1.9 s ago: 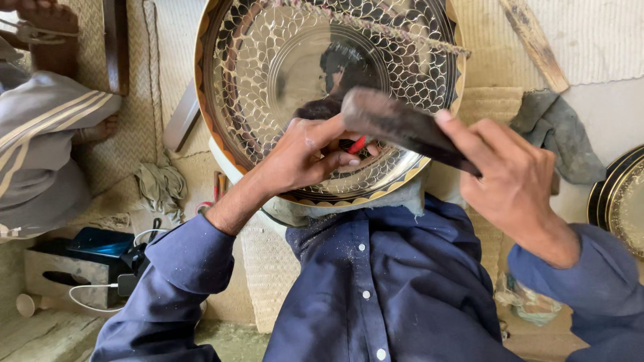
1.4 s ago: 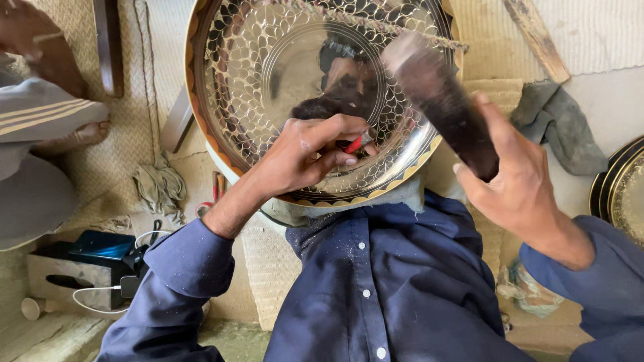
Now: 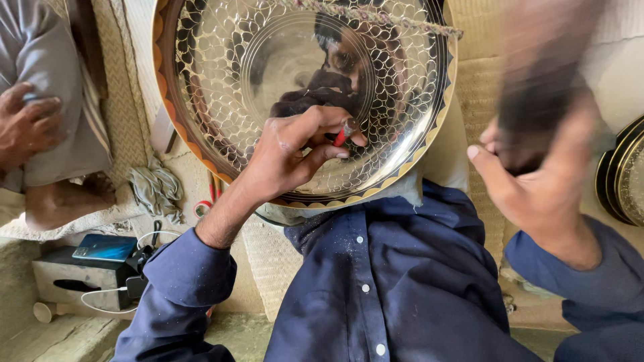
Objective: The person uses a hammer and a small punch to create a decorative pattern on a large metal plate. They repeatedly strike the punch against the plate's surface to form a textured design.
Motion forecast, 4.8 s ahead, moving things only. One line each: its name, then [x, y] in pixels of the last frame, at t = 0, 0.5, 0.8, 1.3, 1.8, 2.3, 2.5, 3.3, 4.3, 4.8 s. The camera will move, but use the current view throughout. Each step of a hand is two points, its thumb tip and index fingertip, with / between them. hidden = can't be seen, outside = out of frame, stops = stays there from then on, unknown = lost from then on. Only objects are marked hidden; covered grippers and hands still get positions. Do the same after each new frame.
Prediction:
dark wooden mallet stick: [538, 85] [447, 121] [440, 97] [453, 77] [429, 92] [427, 108] [426, 108] [458, 68] [434, 116] [447, 84]
small red metal punch: [343, 135] [338, 135] [338, 130] [342, 130] [339, 127] [338, 127] [338, 129] [336, 122] [332, 131] [333, 123]
left hand: [344, 150]/[346, 119] [339, 147]/[346, 115] [339, 145]/[344, 114] [340, 146]/[345, 110] [337, 143]/[346, 106] [337, 143]/[342, 104] [337, 144]/[341, 106] [335, 139]/[337, 99] [330, 135]/[338, 106] [334, 136]/[333, 105]
right hand: [488, 148]/[526, 97] [476, 138]/[458, 87] [457, 143]/[461, 76] [462, 139]/[456, 70] [463, 131]/[470, 56] [466, 126]/[442, 71] [471, 134]/[446, 78] [467, 122]/[462, 49] [467, 133]/[463, 82] [476, 131]/[480, 97]

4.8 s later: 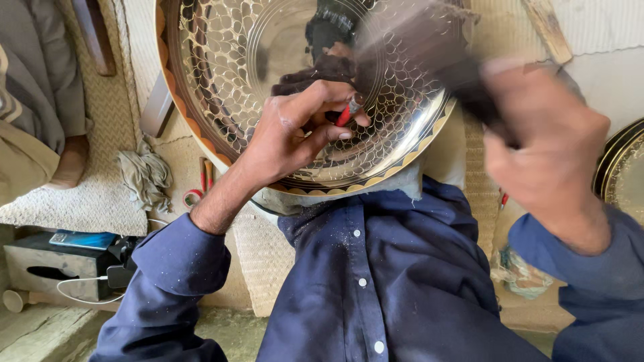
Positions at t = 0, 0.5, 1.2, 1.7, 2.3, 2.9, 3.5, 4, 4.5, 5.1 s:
dark wooden mallet stick: [463, 80] [453, 101] [482, 74] [466, 105] [461, 102] [487, 117] [464, 120] [585, 66] [450, 67] [439, 82]
left hand: [346, 127]/[349, 95] [353, 117]/[344, 79] [360, 128]/[359, 90] [356, 129]/[356, 91] [357, 129]/[360, 96] [356, 129]/[365, 93] [347, 128]/[352, 94] [340, 128]/[335, 93] [340, 130]/[338, 101] [342, 131]/[342, 96]
right hand: [489, 129]/[497, 95] [488, 126]/[478, 74] [509, 112]/[466, 70] [486, 122]/[487, 59] [493, 130]/[509, 55] [505, 137]/[502, 72] [500, 141]/[483, 88] [508, 114]/[573, 37] [483, 111]/[457, 62] [478, 112]/[464, 51]

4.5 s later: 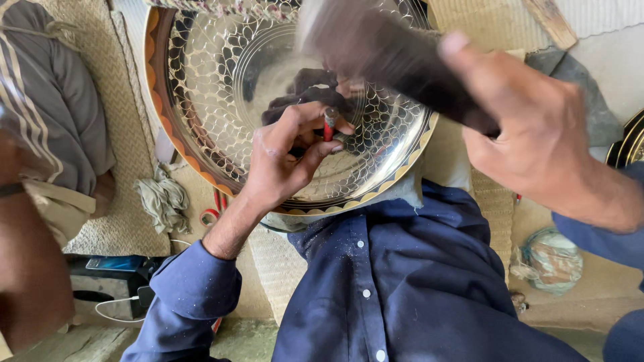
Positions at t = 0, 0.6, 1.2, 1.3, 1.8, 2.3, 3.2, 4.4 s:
dark wooden mallet stick: [428, 72] [420, 87] [449, 109] [430, 83] [452, 65] [475, 52] [486, 104] [414, 167]
small red metal punch: [329, 126] [330, 123] [329, 135] [331, 128] [330, 128] [328, 126] [318, 140] [341, 166]
left hand: [333, 142]/[325, 116] [335, 143]/[329, 110] [334, 146]/[331, 111] [334, 146]/[330, 112] [332, 143]/[328, 112] [330, 143]/[326, 111] [324, 158]/[319, 123] [337, 185]/[352, 142]
right hand: [469, 110]/[429, 69] [466, 111]/[437, 56] [467, 111]/[438, 59] [466, 118]/[446, 59] [483, 110]/[428, 81] [463, 121]/[472, 42] [451, 148]/[486, 101] [448, 206]/[442, 146]

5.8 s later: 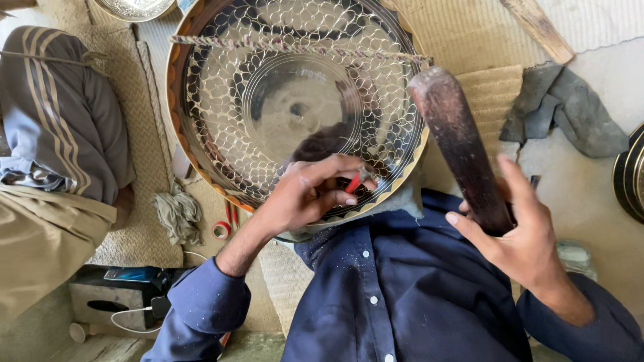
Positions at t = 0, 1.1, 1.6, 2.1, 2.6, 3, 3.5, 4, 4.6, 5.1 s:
dark wooden mallet stick: [468, 161] [434, 185] [452, 171] [445, 169] [486, 152] [549, 145] [446, 176] [454, 160] [496, 117] [479, 132]
small red metal punch: [355, 182] [361, 183] [361, 182] [355, 177] [348, 169] [356, 174] [361, 174] [364, 169] stops
left hand: [348, 196]/[364, 162] [354, 200]/[372, 166] [350, 199]/[372, 167] [351, 191]/[366, 158] [352, 190]/[350, 146] [357, 194]/[359, 150] [362, 194]/[367, 147] [363, 193]/[370, 150] [364, 191]/[370, 146] [364, 192]/[370, 152]
right hand: [458, 220]/[505, 157] [460, 223]/[458, 174] [455, 214]/[477, 159] [453, 213]/[474, 162] [450, 191]/[480, 168] [484, 199]/[560, 145] [476, 209]/[463, 153] [475, 196]/[473, 139] [473, 190]/[493, 124] [476, 184]/[498, 116]

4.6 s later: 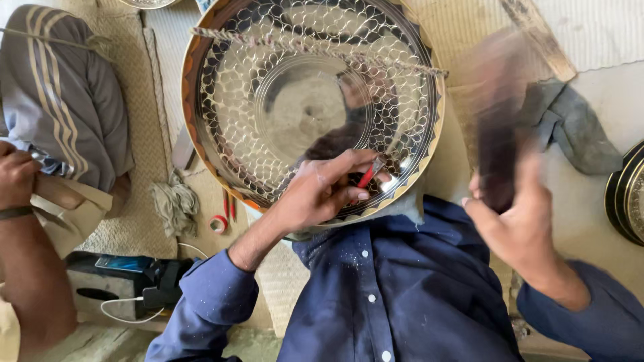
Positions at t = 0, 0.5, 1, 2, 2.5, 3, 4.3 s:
dark wooden mallet stick: [497, 136] [480, 149] [443, 177] [466, 142] [438, 168] [438, 175] [463, 133]
small red metal punch: [368, 176] [368, 176] [366, 182] [367, 176] [368, 177] [368, 183] [327, 165]
left hand: [366, 199]/[374, 156] [365, 200]/[374, 161] [362, 198]/[371, 159] [365, 194]/[370, 156] [365, 196]/[372, 160] [366, 195]/[371, 157] [344, 175]/[317, 150]
right hand: [471, 205]/[494, 143] [474, 199]/[499, 135] [474, 196]/[478, 166] [476, 202]/[474, 137] [479, 189]/[476, 128] [476, 191]/[463, 141] [461, 175]/[490, 118]

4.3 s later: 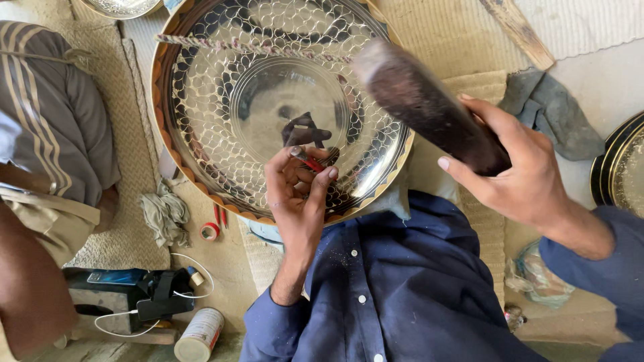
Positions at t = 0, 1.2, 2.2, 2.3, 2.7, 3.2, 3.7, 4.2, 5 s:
dark wooden mallet stick: [443, 119] [433, 119] [414, 119] [420, 121] [428, 120] [418, 119] [411, 115] [410, 110] [416, 121]
small red metal punch: [310, 162] [319, 169] [323, 166] [323, 166] [323, 166] [325, 165] [326, 165] [328, 164] [315, 169]
left hand: [328, 170]/[298, 148] [332, 177]/[310, 154] [335, 176]/[317, 157] [335, 176]/[318, 156] [335, 175]/[316, 148] [336, 177]/[320, 150] [338, 177]/[322, 154] [338, 176]/[323, 151] [331, 178]/[315, 151]
right hand: [445, 161]/[468, 101] [458, 127]/[360, 101] [465, 135]/[388, 80] [471, 136]/[391, 92] [474, 129]/[392, 93] [468, 130]/[393, 88] [469, 141]/[403, 83] [467, 145]/[408, 85] [446, 152]/[436, 96]

